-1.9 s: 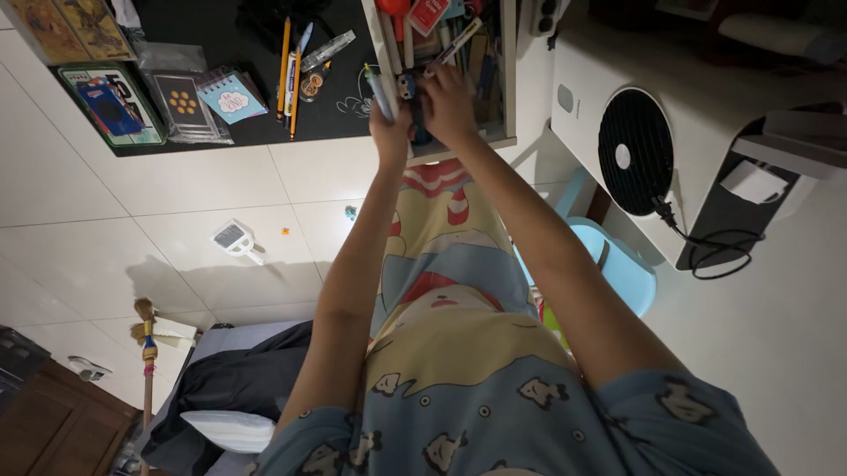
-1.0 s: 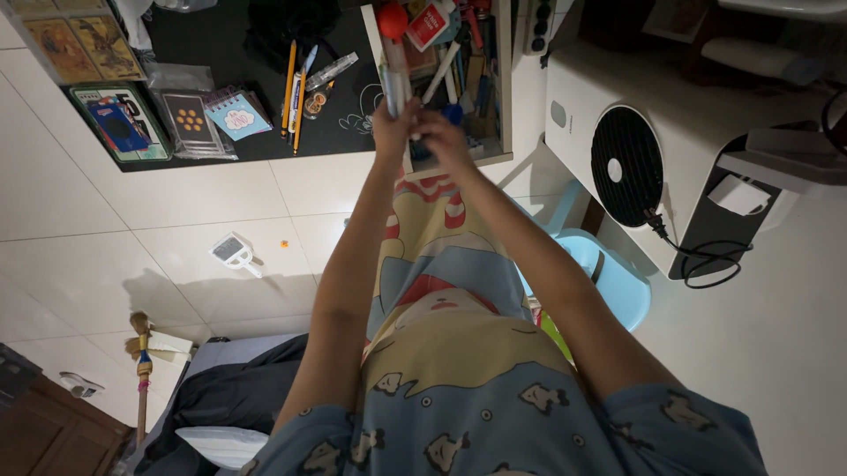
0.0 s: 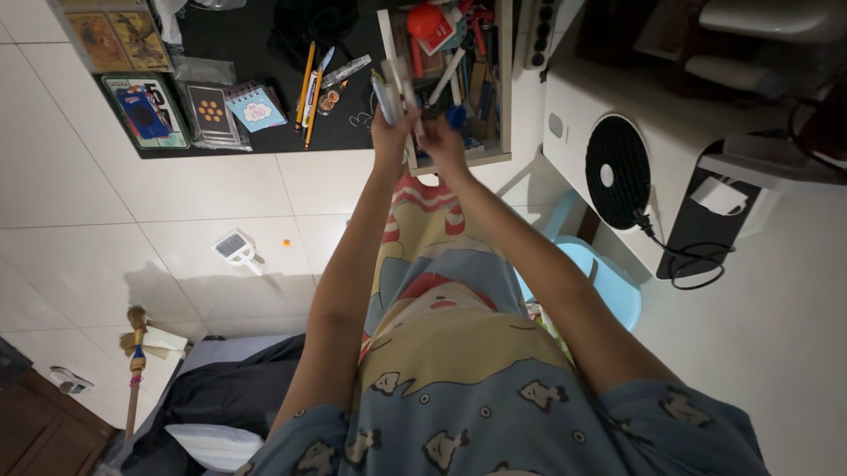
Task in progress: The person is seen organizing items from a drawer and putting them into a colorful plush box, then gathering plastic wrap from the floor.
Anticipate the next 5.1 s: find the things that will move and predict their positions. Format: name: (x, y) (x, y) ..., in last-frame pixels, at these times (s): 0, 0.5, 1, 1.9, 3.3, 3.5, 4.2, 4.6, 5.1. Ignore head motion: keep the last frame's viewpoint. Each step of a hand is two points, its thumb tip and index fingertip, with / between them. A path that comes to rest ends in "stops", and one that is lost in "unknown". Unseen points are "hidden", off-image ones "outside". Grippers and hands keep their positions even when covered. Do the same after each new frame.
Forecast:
bunch of pens: (388, 97) (355, 116) (322, 106) (322, 90) (330, 89) (331, 85) (320, 92) stops
left hand: (415, 109)/(404, 100) (379, 132)/(370, 126) (333, 129)/(315, 118) (334, 100)/(318, 96) (333, 105)/(305, 81) (351, 117)/(331, 93) (442, 141)/(437, 127) (447, 139)/(447, 119) (450, 137)/(436, 125)
right hand: (418, 135)/(417, 127) (400, 154)/(397, 140) (360, 142)/(365, 127) (357, 109)/(355, 80) (350, 123)/(343, 88) (353, 126)/(356, 94) (446, 148)/(447, 128) (461, 163)/(458, 145) (476, 146)/(476, 133)

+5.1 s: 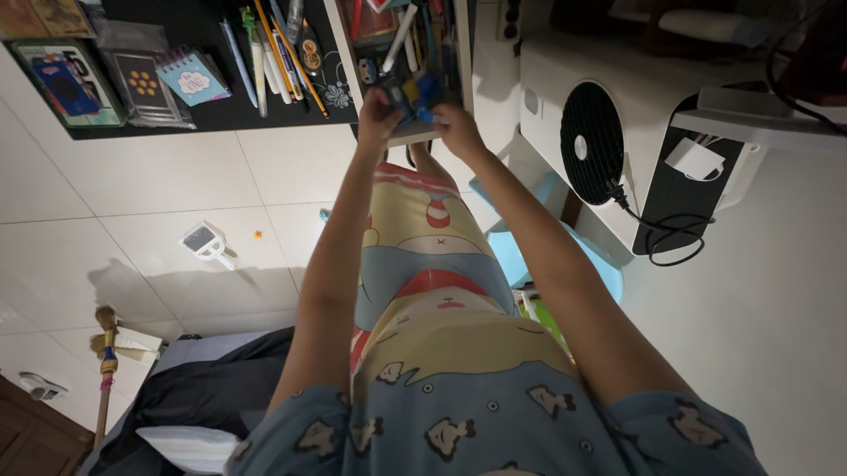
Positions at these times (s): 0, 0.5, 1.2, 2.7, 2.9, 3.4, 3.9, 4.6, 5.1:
small blue cup: (394, 99) (396, 105) (376, 112) (184, 52) (197, 52) (193, 45) stops
blue and white snake puzzle: (426, 114) (427, 107) (422, 107) (260, 73) (258, 71) (253, 74) (306, 102) (340, 76) (348, 90)
red ball toy: outside outside outside outside outside outside outside outside (371, 25)
left hand: (403, 113)/(387, 100) (378, 91)/(396, 72) (394, 118)/(375, 94) (201, 65)/(163, 29) (214, 65)/(178, 31) (209, 64)/(199, 42) (309, 88)/(292, 69) (344, 57)/(337, 57) (348, 74)/(341, 71)
right hand: (434, 123)/(433, 109) (434, 98)/(428, 93) (436, 99)/(430, 92) (271, 70)/(268, 63) (271, 65)/(268, 61) (263, 68)/(268, 47) (333, 101)/(329, 87) (362, 27)/outside (372, 39)/(382, 4)

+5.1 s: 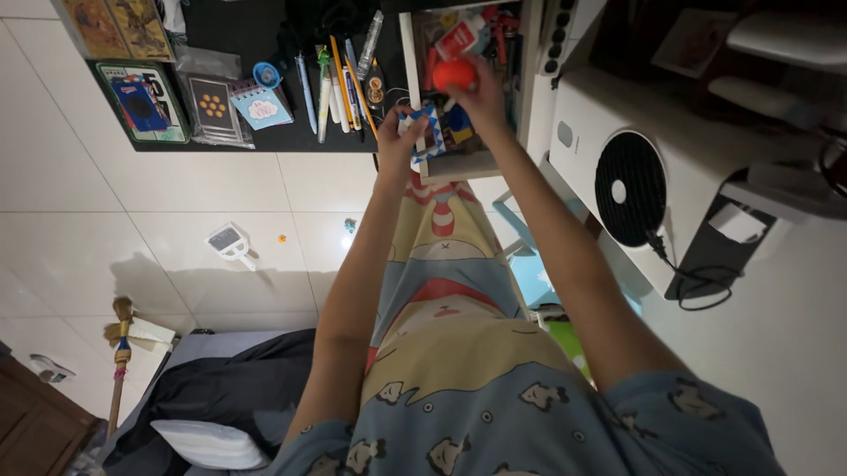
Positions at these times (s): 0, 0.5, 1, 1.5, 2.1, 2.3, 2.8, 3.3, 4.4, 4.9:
blue and white snake puzzle: (422, 134) (438, 148) (421, 140) (401, 131) (433, 142) (442, 143) (452, 192) (550, 434) outside outside
red ball toy: (453, 75) (456, 123) (425, 143) (407, 138) (436, 150) (448, 152) (458, 209) outside outside outside
red toy stick with blue tip: (433, 71) (433, 71) (433, 71) (438, 58) (452, 126) (455, 125) (464, 172) (600, 438) outside outside
left hand: (423, 118)/(415, 114) (427, 128)/(428, 124) (420, 128)/(417, 116) (403, 124)/(402, 98) (436, 134)/(436, 105) (448, 137)/(447, 115) (454, 188)/(445, 157) (584, 437)/(582, 430) outside outside
right hand: (447, 84)/(460, 52) (448, 137)/(462, 103) (459, 113)/(454, 96) (444, 82)/(438, 78) (466, 134)/(459, 117) (472, 137)/(462, 128) (537, 234)/(539, 223) (621, 447)/(642, 470) outside outside

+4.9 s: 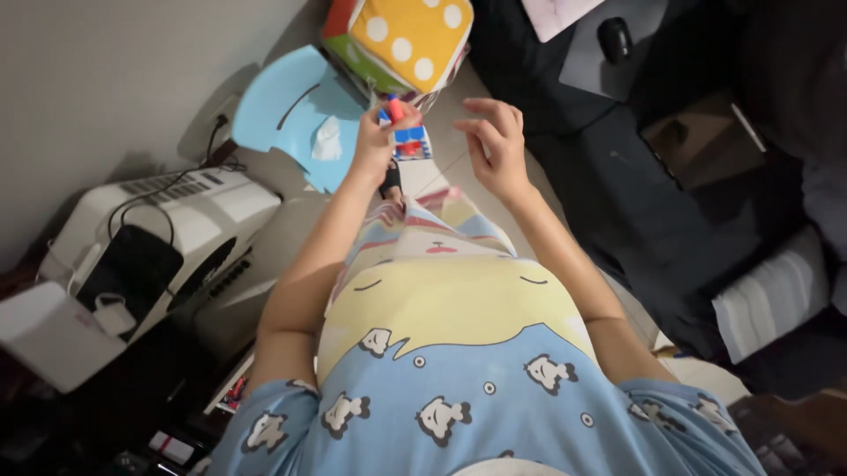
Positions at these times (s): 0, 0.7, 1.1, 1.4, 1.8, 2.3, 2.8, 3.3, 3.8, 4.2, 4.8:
blue and white snake puzzle: (409, 141) (422, 74) (434, 131) (437, 130) (432, 131) (440, 137) (396, 113) (423, 123) (436, 114) stops
red ball toy: (409, 148) (423, 77) (437, 137) hidden hidden hidden hidden hidden hidden hidden hidden
red toy stick with blue tip: (394, 108) (392, 61) (413, 135) (416, 134) (413, 128) (416, 128) (384, 106) (402, 125) (414, 115) stops
colorful plush dice box: (401, 36) (401, 36) (401, 36) (401, 36) (401, 36) (411, 50) (405, 48) (405, 43) (415, 48) (424, 48) (426, 45)
left hand: (415, 116)/(414, 118) (411, 50)/(412, 54) (422, 118)/(422, 121) (422, 125)/(407, 117) (421, 121)/(412, 118) (421, 118)/(419, 125) (385, 106)/(379, 98) (407, 114)/(398, 114) (422, 103)/(413, 112) stops
right hand: (472, 134)/(462, 127) (471, 47)/(456, 41) (456, 106)/(452, 110) (429, 121)/(420, 116) (421, 115)/(419, 120) (427, 118)/(435, 121) (425, 119)/(436, 121) (432, 117)/(440, 115) (438, 119)/(442, 117) (432, 117)/(431, 120) (432, 110)/(433, 109)

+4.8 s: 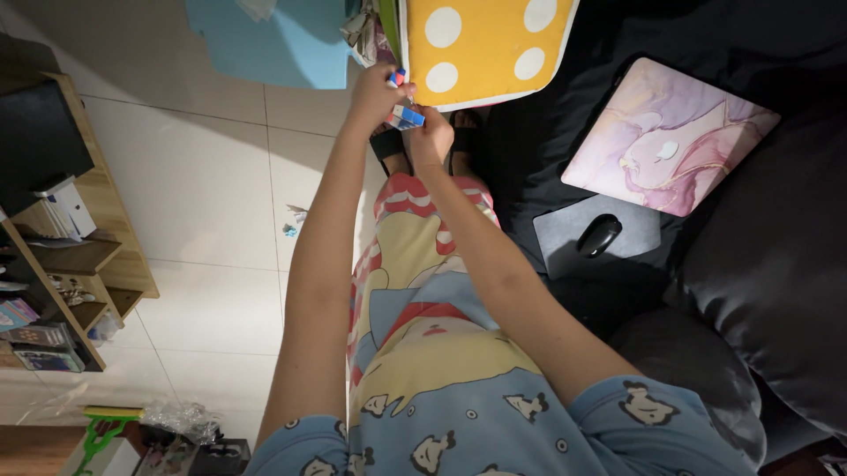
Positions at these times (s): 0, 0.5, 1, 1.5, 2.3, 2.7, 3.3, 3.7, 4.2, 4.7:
blue and white snake puzzle: (406, 118) (412, 138) (436, 140) (413, 143) (405, 132) (405, 151) (420, 135) (405, 109) (425, 93) (444, 69)
red ball toy: hidden hidden hidden hidden hidden hidden hidden (403, 94) (433, 72) (433, 72)
red toy stick with blue tip: (397, 78) (416, 98) (440, 113) (422, 120) (420, 114) (418, 108) (416, 99) (375, 91) (397, 82) (423, 74)
colorful plush dice box: (476, 46) (491, 47) (496, 51) (489, 64) (485, 69) (478, 63) (481, 44) (482, 43) (488, 41) (490, 40)
left hand: (414, 90)/(402, 80) (422, 106)/(427, 88) (439, 113)/(447, 101) (418, 112)/(428, 101) (418, 104)/(418, 104) (407, 124)/(414, 107) (404, 96)/(415, 83) (402, 87)/(392, 73) (406, 74)/(405, 65) (439, 69)/(424, 61)
right hand: (414, 107)/(416, 105) (435, 103)/(429, 106) (452, 123)/(452, 125) (446, 128)/(447, 128) (433, 128)/(434, 129) (415, 131)/(405, 108) (460, 104)/(462, 102) (459, 114)/(446, 102) (463, 112)/(450, 105) (469, 117)/(459, 110)

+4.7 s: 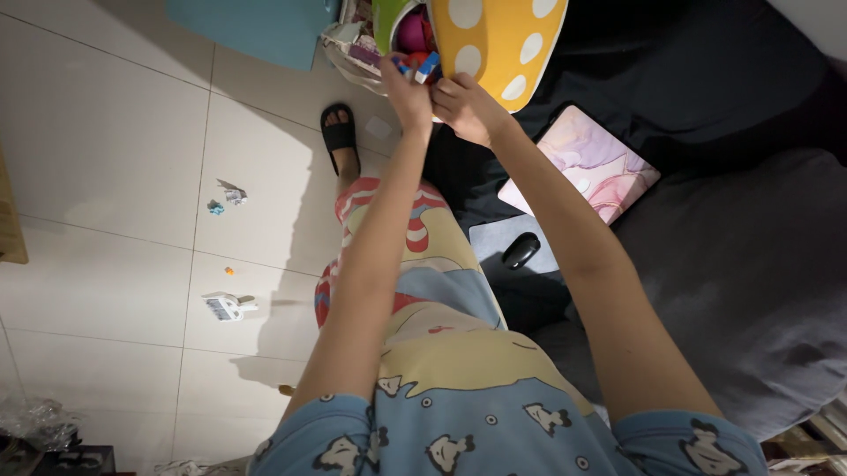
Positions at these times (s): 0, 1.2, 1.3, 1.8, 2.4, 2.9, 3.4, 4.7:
colorful plush dice box: (479, 46) (483, 53) (481, 53) (479, 53) (486, 27) (486, 27) (486, 27) hidden
left hand: (418, 66)/(404, 54) (434, 63)/(431, 51) (429, 79)/(433, 58) (434, 106)/(435, 82) (411, 164)/(429, 130) (459, 336)/(467, 365) (271, 458)/outside outside
right hand: (444, 117)/(435, 108) (443, 110)/(436, 103) (441, 106)/(431, 100) (442, 95)/(432, 85) (481, 172)/(453, 146) (518, 256)/(500, 258) (302, 327)/(270, 364) outside

